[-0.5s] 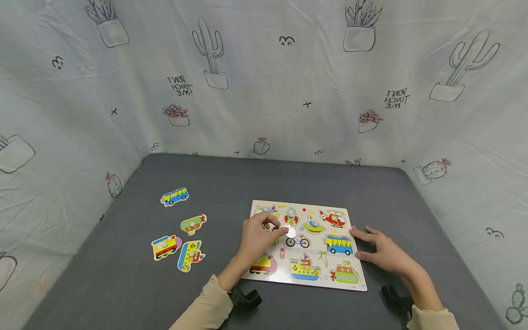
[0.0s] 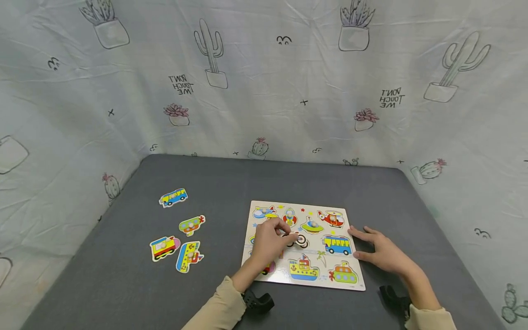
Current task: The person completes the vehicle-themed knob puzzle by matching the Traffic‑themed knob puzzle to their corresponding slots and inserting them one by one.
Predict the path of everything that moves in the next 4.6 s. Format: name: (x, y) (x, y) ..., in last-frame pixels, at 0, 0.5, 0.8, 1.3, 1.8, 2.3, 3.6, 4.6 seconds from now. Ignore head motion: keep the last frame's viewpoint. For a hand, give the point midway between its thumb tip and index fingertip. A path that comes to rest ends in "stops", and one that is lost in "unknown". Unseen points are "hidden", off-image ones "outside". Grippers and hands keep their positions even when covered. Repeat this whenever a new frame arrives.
left hand: (293, 236) (296, 239) (297, 240) (297, 240) (296, 240) (295, 240) (166, 191) (165, 194)

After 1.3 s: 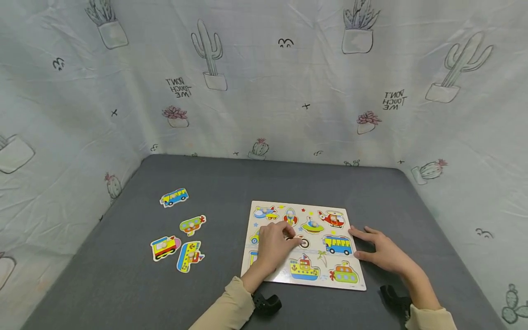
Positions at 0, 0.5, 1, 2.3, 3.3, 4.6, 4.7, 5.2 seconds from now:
blue and yellow bus puzzle piece: (174, 197) (174, 197) (174, 197) (174, 197) (176, 197) (180, 190) (186, 190) (225, 196)
left hand: (297, 240) (296, 241) (295, 240) (167, 191) (166, 194) (171, 188) (179, 188) (219, 194)

